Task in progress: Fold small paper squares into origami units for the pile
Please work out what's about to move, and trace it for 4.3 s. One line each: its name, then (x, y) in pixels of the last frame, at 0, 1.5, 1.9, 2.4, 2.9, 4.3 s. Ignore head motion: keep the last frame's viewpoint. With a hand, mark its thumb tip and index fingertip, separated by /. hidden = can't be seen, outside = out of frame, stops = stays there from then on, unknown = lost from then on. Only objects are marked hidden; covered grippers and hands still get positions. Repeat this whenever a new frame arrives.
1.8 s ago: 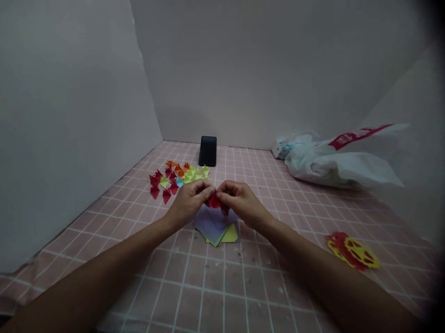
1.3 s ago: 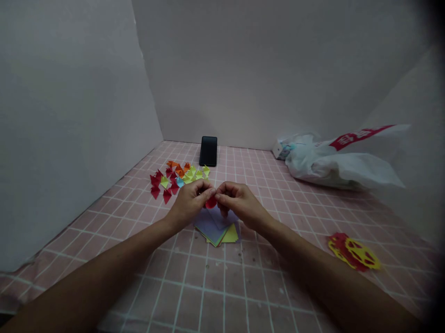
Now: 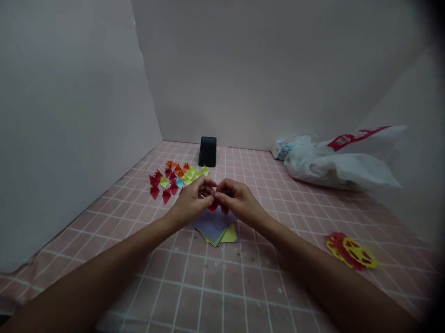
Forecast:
red folded origami paper: (213, 204) (216, 191) (218, 195) (218, 195) (217, 196) (214, 200)
left hand: (217, 198)/(215, 188) (217, 191)/(215, 181) (221, 194)/(223, 196) (222, 199)/(217, 207) stops
right hand: (214, 194)/(219, 197) (221, 183)/(224, 188) (218, 188)/(221, 190) (222, 191)/(222, 194) stops

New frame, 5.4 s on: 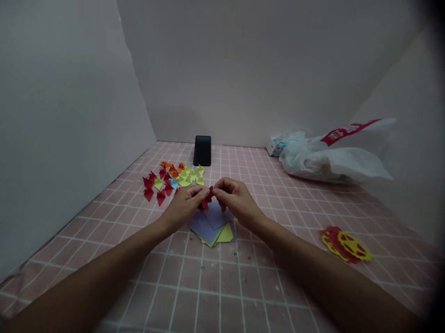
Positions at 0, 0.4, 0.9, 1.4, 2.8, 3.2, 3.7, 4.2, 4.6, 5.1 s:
left hand: (211, 189)/(209, 203) (212, 192)/(210, 205) (213, 190)/(211, 202) (214, 194)/(212, 201) (214, 196)/(212, 201) (215, 200)/(213, 202) (215, 198)/(214, 200) (215, 196)/(213, 197) (212, 196)/(214, 201) (208, 195)/(212, 197)

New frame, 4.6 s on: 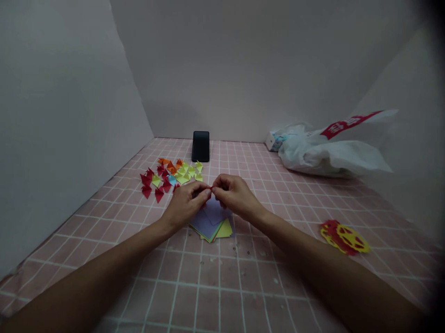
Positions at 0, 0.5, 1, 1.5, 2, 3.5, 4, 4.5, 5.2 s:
red folded origami paper: (210, 190) (207, 195) stops
left hand: (211, 192)/(212, 197) (206, 190)/(210, 193) (206, 190)/(207, 196) (207, 190)/(207, 192) (207, 189)/(207, 194) (206, 184)/(206, 191) (206, 183)/(206, 187) (208, 187)/(207, 190) (208, 187)/(207, 192)
right hand: (216, 191)/(214, 193) (212, 193)/(212, 197) (213, 193)/(213, 196) (212, 192)/(211, 195) (212, 192)/(211, 196) (206, 190)/(209, 194) stops

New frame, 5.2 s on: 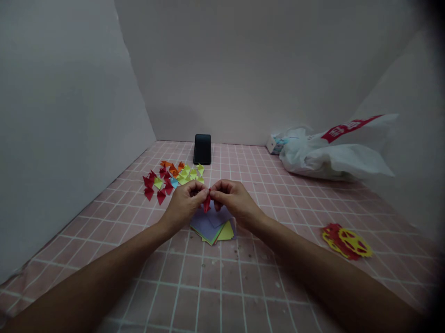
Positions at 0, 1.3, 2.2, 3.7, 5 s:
red folded origami paper: (207, 201) (209, 200) (203, 191) (203, 181) (206, 193)
left hand: (210, 189)/(208, 195) (209, 191)/(207, 193) (206, 184)/(202, 188) (205, 182)/(206, 184) (211, 189)/(207, 189)

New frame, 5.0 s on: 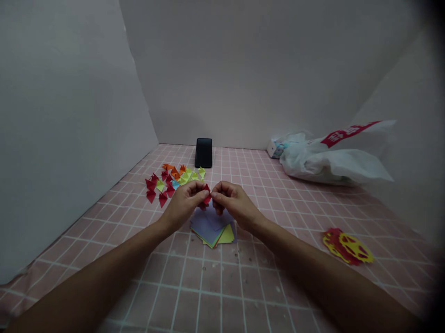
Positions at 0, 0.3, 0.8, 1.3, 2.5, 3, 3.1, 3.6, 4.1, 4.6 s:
red folded origami paper: (207, 196) (204, 197) (211, 187) (210, 187) (214, 193) (212, 188) (211, 190) stops
left hand: (212, 192)/(208, 192) (209, 191)/(202, 187) (214, 191)/(211, 188) (212, 192)/(208, 189) (215, 199)/(212, 189) (212, 188)/(211, 193) (210, 186)/(210, 196) (208, 186)/(206, 194) stops
right hand: (210, 194)/(214, 197) (206, 200)/(207, 199) (211, 190)/(216, 193) (212, 194)/(213, 192) (217, 182)/(222, 194) (212, 190)/(218, 196) stops

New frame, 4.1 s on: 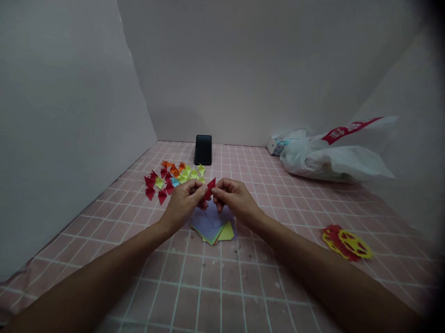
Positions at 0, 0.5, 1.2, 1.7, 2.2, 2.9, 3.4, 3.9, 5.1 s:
left hand: (210, 186)/(208, 193) (209, 185)/(206, 192) (212, 190)/(209, 196) (212, 191)/(209, 199) (212, 190)/(206, 204) (216, 193)/(210, 201) (210, 185)/(203, 198) stops

